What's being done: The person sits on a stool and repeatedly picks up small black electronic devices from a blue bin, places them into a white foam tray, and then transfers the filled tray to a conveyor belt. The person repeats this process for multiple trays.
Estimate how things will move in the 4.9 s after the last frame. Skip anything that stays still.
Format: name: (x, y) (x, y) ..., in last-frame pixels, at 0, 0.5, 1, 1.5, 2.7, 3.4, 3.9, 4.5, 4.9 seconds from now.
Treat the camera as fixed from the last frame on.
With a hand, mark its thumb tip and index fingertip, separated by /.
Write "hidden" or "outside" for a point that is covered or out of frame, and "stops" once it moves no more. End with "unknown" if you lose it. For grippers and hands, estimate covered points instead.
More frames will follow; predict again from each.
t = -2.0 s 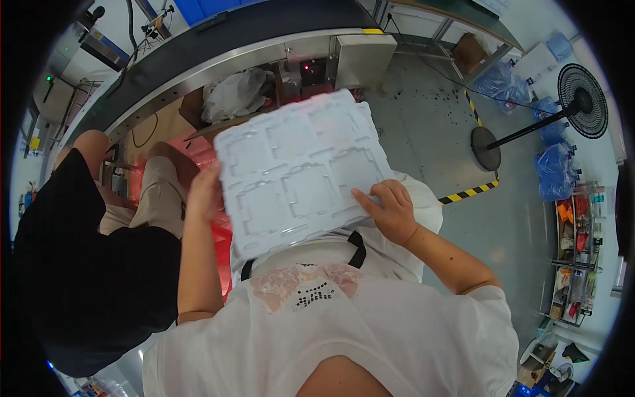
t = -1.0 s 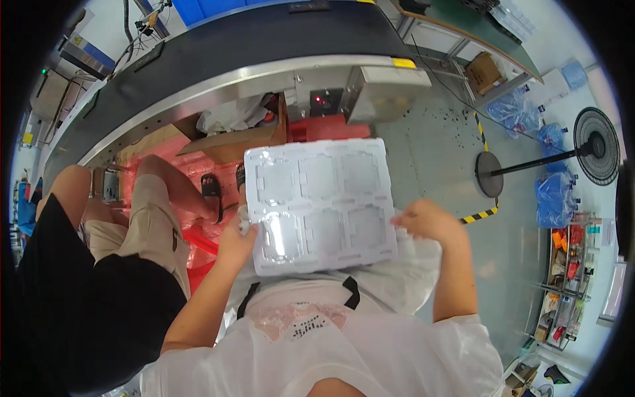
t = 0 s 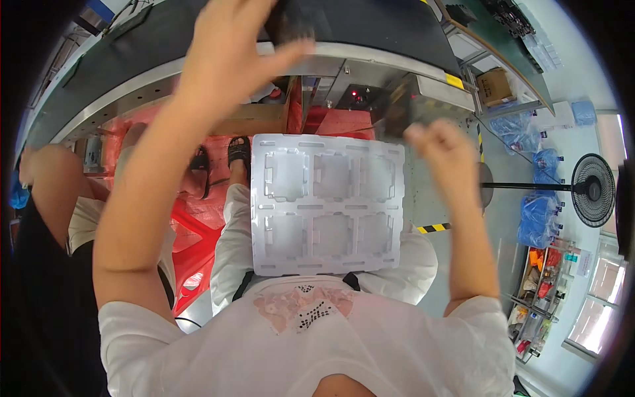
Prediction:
black L-shaped battery: (288, 22) (290, 168) (280, 186) stops
black L-shaped battery: (395, 107) (335, 177) (327, 182) stops
black L-shaped battery: (134, 22) (134, 22) (134, 22) (134, 22) (395, 116) (369, 179) stops
black L-shaped battery: hidden (86, 54) (86, 54) (86, 54) (306, 121) (283, 240) stops
black L-shaped battery: hidden hidden (63, 80) (63, 80) (63, 80) hidden hidden outside (383, 98)
black L-shaped battery: hidden hidden hidden hidden hidden (119, 34) (119, 34) (119, 34) (209, 132)
left hand: (304, 45)/outside (285, 186)/(296, 151) (268, 167)/(257, 148) (263, 187)/(252, 166) (308, 149)/(302, 76) (283, 264)/(289, 233) (283, 258)/(287, 239) (304, 20)/outside outside
right hand: (409, 131)/(424, 151) (340, 182)/(356, 193) (395, 199)/(398, 194) (388, 211)/(390, 202) (409, 133)/(424, 145) (375, 188)/(385, 187) (372, 194)/(377, 185) outside (439, 18)/(445, 13)

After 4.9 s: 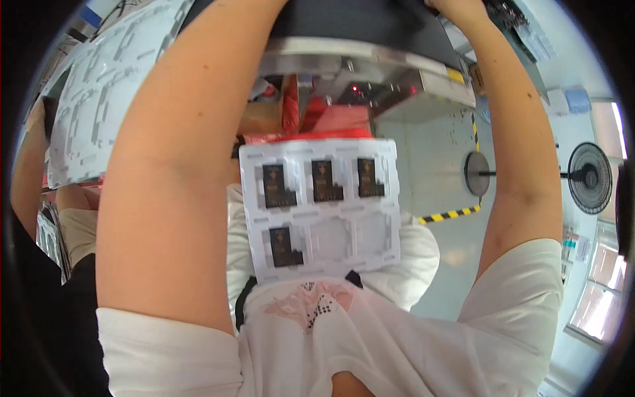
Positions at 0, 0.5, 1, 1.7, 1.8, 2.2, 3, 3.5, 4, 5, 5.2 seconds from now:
white six-slot plastic tray: (107, 89) (107, 89) (107, 89) (107, 89) (107, 89) (380, 37) (313, 198) (318, 205) (321, 210) stops
black L-shaped battery: (378, 92) (376, 236) (367, 225) (370, 237) (376, 243) (376, 243) hidden hidden hidden hidden hidden
black L-shaped battery: (199, 142) (322, 239) (318, 227) (321, 227) (321, 228) (329, 233) hidden hidden hidden hidden hidden
black L-shaped battery: hidden hidden hidden hidden hidden hidden (96, 38) (96, 38) (146, 79) (275, 184) (272, 182)
black L-shaped battery: hidden hidden hidden hidden hidden hidden outside outside outside (319, 172) (319, 173)
left hand: outside (320, 264)/(329, 227) (317, 248)/(323, 218) (323, 259)/(327, 231) (319, 256)/(324, 230) (326, 246)/(321, 231) (236, 199)/(242, 192) (245, 202)/(243, 195) outside (268, 203)/(274, 159) (265, 203)/(271, 166)
right hand: (431, 8)/(437, 2) (378, 243)/(387, 241) (371, 233)/(382, 215) (371, 253)/(374, 241) (394, 241)/(402, 229) (441, 117)/(432, 82) (355, 268)/(344, 258) (352, 269)/(350, 251) outside (328, 184)/(340, 191) (330, 182)/(342, 193)

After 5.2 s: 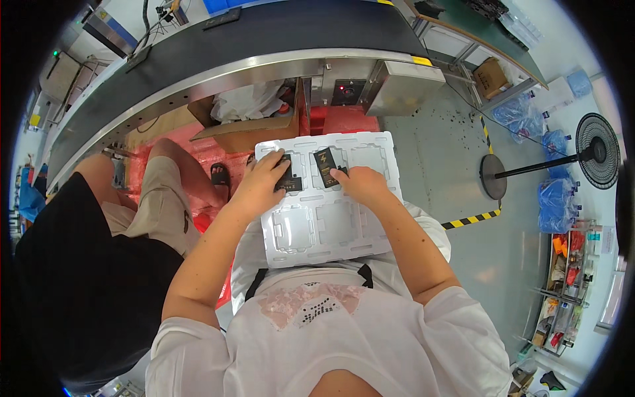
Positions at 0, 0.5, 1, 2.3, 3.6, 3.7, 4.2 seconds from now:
black L-shaped battery: (222, 19) hidden hidden (376, 168) (370, 164) stops
black L-shaped battery: (138, 60) (138, 60) hidden hidden (291, 230) stops
left hand: (281, 192)/(285, 160) (294, 195)/(298, 170) (338, 193)/(336, 168) (386, 14)/outside (283, 252)/(291, 210) (283, 248)/(291, 210) (297, 250)/(297, 222)
right hand: (337, 173)/(350, 185) (340, 176)/(357, 190) (368, 52)/(382, 78) (382, 171)/(389, 180) (379, 156)/(394, 169) (386, 129)/(397, 139) (354, 10)/outside

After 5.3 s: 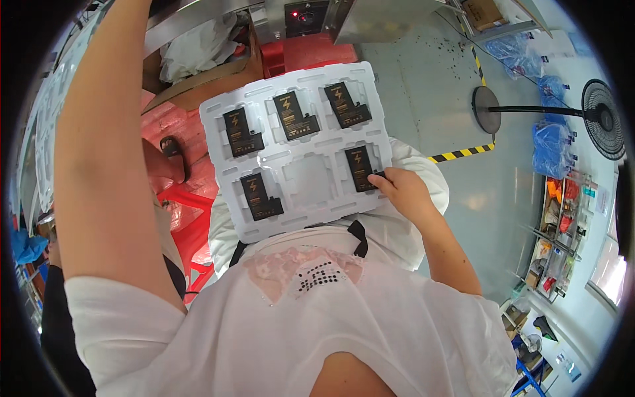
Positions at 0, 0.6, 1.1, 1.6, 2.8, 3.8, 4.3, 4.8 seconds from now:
white six-slot plastic tray: (46, 134) (46, 134) (46, 134) (46, 134) outside (301, 120) (295, 120) (289, 114)
black L-shaped battery: (346, 105) (346, 105) (346, 105) (346, 104) (343, 143) hidden hidden hidden
left hand: outside (301, 205)/(306, 162) (310, 200)/(313, 172) (308, 138)/(311, 110) (246, 186)/(231, 165) (241, 152)/(240, 156) (238, 170)/(238, 173) (316, 210)/(335, 172)
right hand: (372, 177)/(387, 189) (378, 179)/(389, 183) (366, 183)/(372, 174) (368, 124)/(368, 107) (504, 62)/(495, 24) (385, 136)/(391, 134) (376, 143)/(385, 148) (384, 146)/(369, 143)

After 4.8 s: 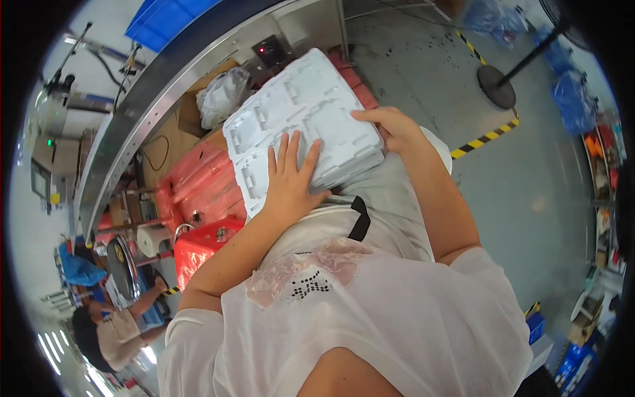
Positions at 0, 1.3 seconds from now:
white six-slot plastic tray: (301, 129) (283, 130)
left hand: (320, 187)/(316, 140) (299, 170)/(322, 138)
right hand: (353, 111)/(347, 118) (379, 132)/(374, 133)

